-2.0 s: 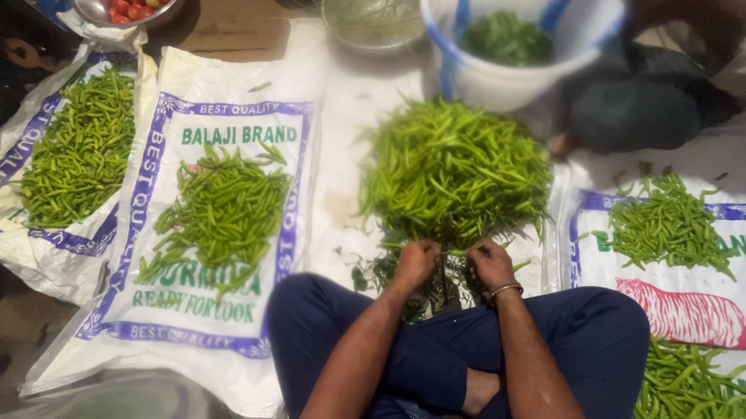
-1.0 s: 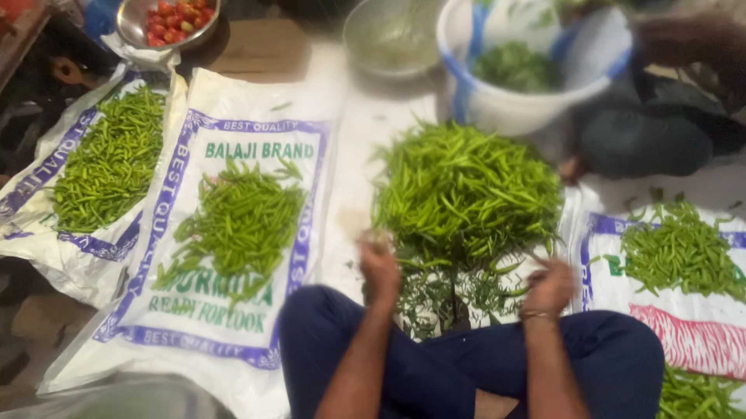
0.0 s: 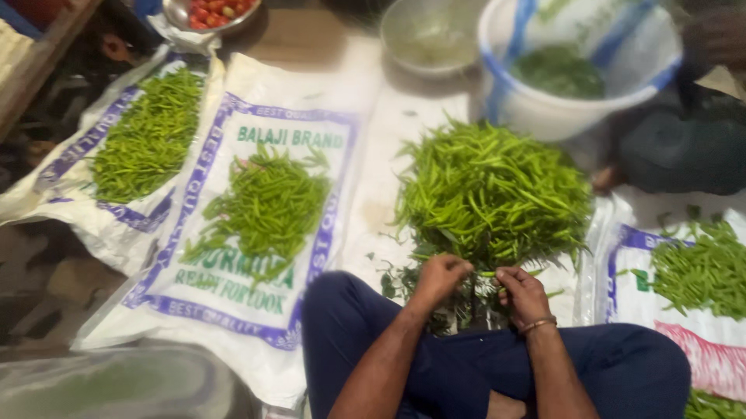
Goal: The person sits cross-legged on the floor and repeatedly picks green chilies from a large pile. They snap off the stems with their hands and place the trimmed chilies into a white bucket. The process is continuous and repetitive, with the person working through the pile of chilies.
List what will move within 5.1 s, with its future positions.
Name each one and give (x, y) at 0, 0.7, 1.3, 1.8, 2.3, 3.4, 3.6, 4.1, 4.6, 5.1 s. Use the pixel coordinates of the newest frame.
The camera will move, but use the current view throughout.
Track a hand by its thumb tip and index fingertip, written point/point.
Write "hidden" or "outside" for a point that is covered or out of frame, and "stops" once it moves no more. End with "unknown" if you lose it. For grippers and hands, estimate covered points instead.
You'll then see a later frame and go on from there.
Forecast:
green chili: (487, 274) (489, 277) (472, 275) (480, 272) hidden hidden hidden hidden hidden hidden
green chili: hidden hidden hidden hidden (393, 231) (491, 274) (487, 282) (476, 291) hidden hidden
left hand: (468, 267)/(466, 266) (468, 274)/(465, 274) (468, 276)/(466, 270) (471, 269)/(469, 271) (389, 242)/(399, 250) (466, 273)/(467, 273) (468, 282)/(468, 277) (450, 283)/(449, 284) (440, 270)/(440, 270) (440, 273)/(439, 275)
right hand: (499, 271)/(497, 269) (500, 278)/(500, 278) (488, 291)/(488, 270) (491, 274)/(488, 270) (594, 262)/(579, 257) (503, 270)/(499, 268) (494, 281)/(494, 281) (481, 289)/(481, 286) (525, 286)/(517, 249) (495, 280)/(491, 276)

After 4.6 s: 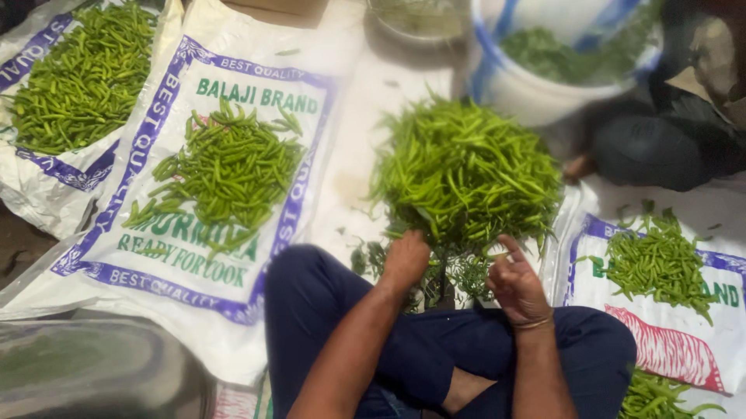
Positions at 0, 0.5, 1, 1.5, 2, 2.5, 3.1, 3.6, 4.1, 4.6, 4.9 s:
left hand: (418, 254)/(417, 253) (417, 257)/(416, 258) (445, 270)/(443, 255) (446, 249)/(445, 247) (455, 264)/(457, 257) (446, 258)/(447, 257) (439, 222)/(439, 214) (457, 261)/(453, 245) (446, 255)/(445, 251) (441, 259)/(439, 256) (432, 267)/(430, 257)
right hand: (509, 277)/(502, 240) (474, 267)/(469, 262) (477, 268)/(475, 263) (482, 259)/(485, 254) (473, 265)/(471, 258) (460, 266)/(460, 262) (491, 255)/(494, 251) (478, 260)/(477, 255) (486, 257)/(489, 257) (492, 259)/(493, 260) (487, 262)/(485, 259)

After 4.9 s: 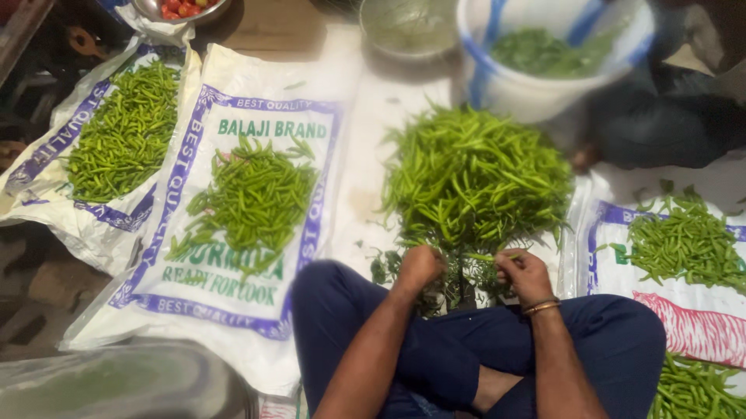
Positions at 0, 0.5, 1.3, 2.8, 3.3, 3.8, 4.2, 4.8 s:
green chili: (481, 257) (462, 252) hidden hidden hidden hidden hidden hidden
green chili: hidden hidden hidden (486, 253) (483, 258) (472, 255) (465, 254) (496, 252)
left hand: (447, 269)/(445, 260) (459, 255)/(461, 247) (439, 234)/(431, 231) (455, 251)/(457, 247) (454, 253)/(453, 250) (465, 260)/(467, 248) (461, 259)/(459, 250) (413, 218)/(401, 211)
right hand: (500, 258)/(498, 256) (477, 254)/(474, 249) (497, 247)/(494, 244) (496, 245)/(500, 256) (490, 251)/(499, 261) (481, 254)/(481, 252) (477, 254)/(475, 252) (495, 265)/(492, 246)

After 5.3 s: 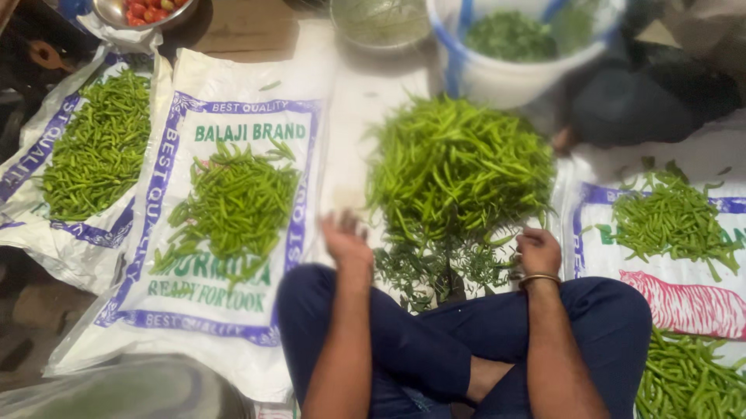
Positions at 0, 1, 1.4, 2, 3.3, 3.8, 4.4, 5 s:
green chili: hidden (467, 246) (467, 250) (449, 253) (461, 250) (452, 256) (448, 246) hidden
left hand: (331, 217)/(350, 212) (444, 244)/(444, 240) (448, 263)/(445, 258) (447, 256)/(447, 250) (446, 248)/(446, 244) (459, 261)/(459, 251) (449, 251)/(446, 243) (429, 230)/(420, 225)
right hand: (521, 240)/(525, 230) (473, 248)/(475, 246) (473, 252)/(471, 247) (463, 259)/(463, 256) (471, 252)/(471, 248) (470, 249)/(471, 238) (465, 250)/(465, 245) (507, 237)/(513, 231)

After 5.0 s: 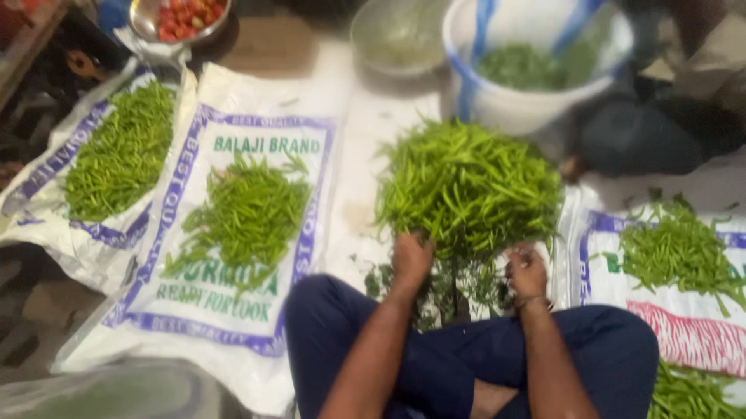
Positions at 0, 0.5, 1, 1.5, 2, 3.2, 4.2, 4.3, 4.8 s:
green chili: hidden (483, 252) (492, 260) (462, 261) (451, 259) (492, 261) (458, 261) (458, 259) hidden
left hand: (432, 241)/(424, 237) (456, 266)/(457, 264) (448, 261)/(448, 257) (457, 266)/(458, 254) (455, 263)/(455, 255) (446, 259)/(440, 284) (457, 267)/(457, 257) (456, 265)/(457, 256) (440, 264)/(440, 263)
right hand: (509, 252)/(515, 247) (466, 271)/(466, 252) (470, 258)/(469, 258) (484, 255)/(482, 250) (471, 260)/(468, 259) (470, 256)/(466, 254) (476, 256)/(472, 256) (481, 251)/(479, 250) (470, 265)/(468, 262)

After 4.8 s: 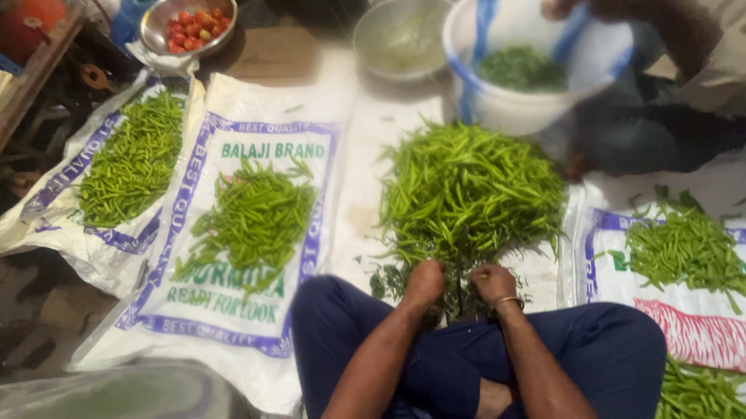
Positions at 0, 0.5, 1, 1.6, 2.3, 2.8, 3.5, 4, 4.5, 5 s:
green chili: hidden hidden (449, 249) (483, 267) (475, 266) (470, 265) (456, 270) hidden hidden hidden
left hand: (444, 271)/(445, 270) (387, 249)/(385, 249) (424, 258)/(423, 253) (448, 267)/(450, 266) (444, 271)/(445, 266) (448, 259)/(448, 261) (462, 280)/(460, 270) (446, 273)/(445, 270) (451, 239)/(452, 251) (459, 282)/(456, 296)
right hand: (474, 272)/(473, 269) (510, 259)/(513, 254) (469, 276)/(463, 267) (464, 265)/(461, 262) (492, 273)/(486, 254) (481, 266)/(480, 260) (476, 276)/(472, 264) (471, 271)/(470, 270) (524, 261)/(516, 260) (475, 276)/(470, 264)

